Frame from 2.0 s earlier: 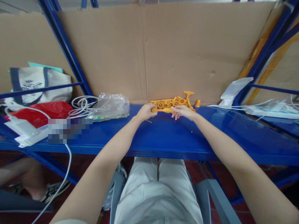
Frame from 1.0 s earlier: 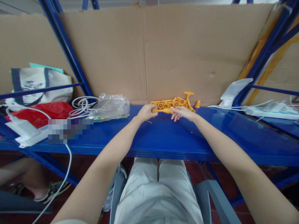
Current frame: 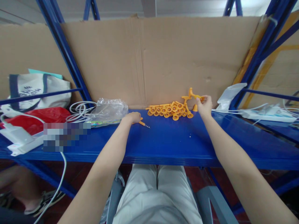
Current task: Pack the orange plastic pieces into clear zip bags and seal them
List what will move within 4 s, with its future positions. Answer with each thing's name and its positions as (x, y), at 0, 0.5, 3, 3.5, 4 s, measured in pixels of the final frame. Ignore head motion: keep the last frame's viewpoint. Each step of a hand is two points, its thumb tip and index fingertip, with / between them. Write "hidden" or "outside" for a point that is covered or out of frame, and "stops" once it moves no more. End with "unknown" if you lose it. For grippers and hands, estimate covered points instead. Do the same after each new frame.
orange T-handle stem with metal spring: (143, 123) (144, 124) (149, 124) (154, 120) (156, 116)
orange cone-shaped plastic sleeve: (195, 108) (195, 108) hidden (186, 102) (174, 117)
orange T-shaped plastic piece: (196, 96) (192, 109) (191, 111) hidden hidden
left hand: (141, 121)/(140, 119) (142, 122)/(145, 119) (143, 124)/(148, 122) (150, 122)/(150, 121) (152, 119)/(152, 117)
right hand: (196, 98)/(199, 96) (192, 112)/(193, 109) unknown

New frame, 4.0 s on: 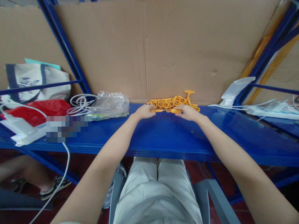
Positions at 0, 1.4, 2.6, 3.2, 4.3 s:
orange cone-shaped plastic sleeve: (177, 111) (172, 111) stops
right hand: (175, 114)/(171, 110) (173, 113)/(171, 107) (171, 111)/(175, 111) (172, 105)/(176, 113) (169, 113)/(167, 111)

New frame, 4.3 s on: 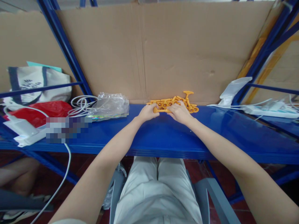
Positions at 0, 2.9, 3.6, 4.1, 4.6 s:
orange T-handle stem with metal spring: (159, 110) (193, 110) (193, 108) (196, 108) (198, 108)
orange cone-shaped plastic sleeve: (169, 111) (198, 109) (198, 109) (201, 108) (203, 108)
pile of orange plastic pieces: (172, 103) (172, 103) (173, 105) (177, 104) (179, 105)
left hand: (156, 114)/(158, 108) (146, 107)/(147, 101) (155, 109)/(159, 108) (161, 109)/(164, 108) (161, 112)/(161, 105)
right hand: (168, 113)/(166, 111) (194, 109)/(195, 108) (195, 110)/(194, 106) (197, 110)/(198, 107) (200, 110)/(203, 108)

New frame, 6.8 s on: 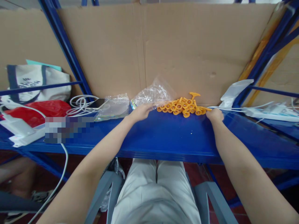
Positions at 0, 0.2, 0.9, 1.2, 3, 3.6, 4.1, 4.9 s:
orange T-handle stem with metal spring: (203, 109) (208, 102) (171, 98) (168, 111) (169, 114) (162, 115) (157, 114) (155, 116)
orange cone-shaped plastic sleeve: (209, 110) (213, 105) (185, 99) (180, 107) (181, 110) (173, 112) (169, 114) (166, 117)
clear plastic zip bag: (152, 96) (154, 106) (152, 113) (153, 113) hidden (156, 112) (157, 111) (160, 115)
left hand: (149, 105)/(153, 104) (149, 115)/(153, 117) (145, 122)/(145, 123) (145, 123)/(144, 122) unknown
right hand: (206, 112)/(210, 111) (210, 108)/(212, 106) (180, 101)/(180, 97) (176, 109)/(176, 107) (178, 113)/(177, 109) (173, 114)/(171, 110) (169, 116)/(167, 113) (167, 119)/(164, 115)

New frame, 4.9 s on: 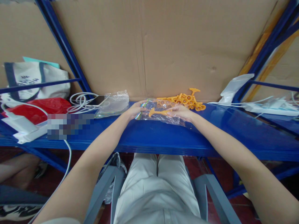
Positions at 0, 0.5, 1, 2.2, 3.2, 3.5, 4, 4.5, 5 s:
orange T-handle stem with metal spring: (155, 113) (151, 114) (149, 116) (144, 117) (138, 117) hidden hidden hidden hidden
orange cone-shaped plastic sleeve: (166, 113) (163, 114) (162, 116) (156, 118) (148, 117) stops
clear plastic zip bag: (160, 112) (162, 113) (161, 113) (158, 115) (151, 114) stops
orange T-shaped plastic piece: hidden hidden hidden hidden (187, 107) (185, 106) (191, 98) (196, 98) (193, 96)
left hand: (147, 110)/(149, 100) (151, 111)/(153, 102) (150, 112)/(151, 103) (145, 111)/(145, 105) (137, 110)/(136, 103) (143, 109)/(144, 106) stops
right hand: (166, 116)/(164, 112) (164, 117)/(161, 112) (163, 120)/(158, 115) (162, 121)/(158, 115) (186, 103)/(186, 102) (181, 108)/(185, 102) (187, 103)/(189, 102) (197, 93)/(200, 93) (196, 95)/(196, 90)

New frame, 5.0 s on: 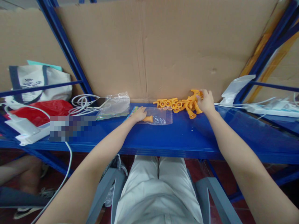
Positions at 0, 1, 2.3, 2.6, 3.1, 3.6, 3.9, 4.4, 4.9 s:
orange cone-shaped plastic sleeve: (149, 119) (149, 119) (149, 119) (150, 122) (156, 124) stops
clear plastic zip bag: (152, 116) (152, 116) (153, 117) (155, 119) (159, 119) stops
orange T-shaped plastic piece: (194, 98) (189, 100) (176, 113) (165, 117) (162, 116) (159, 115) (157, 115) stops
left hand: (145, 111)/(146, 108) (145, 111)/(146, 108) (146, 112)/(145, 108) (148, 111)/(147, 107) (148, 106)/(150, 105) (150, 106)/(154, 106) (150, 107)/(154, 105) (152, 107)/(156, 108) (156, 114)/(158, 111)
right hand: (197, 96)/(197, 91) (197, 92)/(196, 91) (179, 109)/(182, 112) (169, 120)/(168, 119) (165, 119)/(164, 116) (164, 118)/(164, 117) (163, 116)/(164, 116) (163, 113)/(161, 113) (163, 114)/(160, 113)

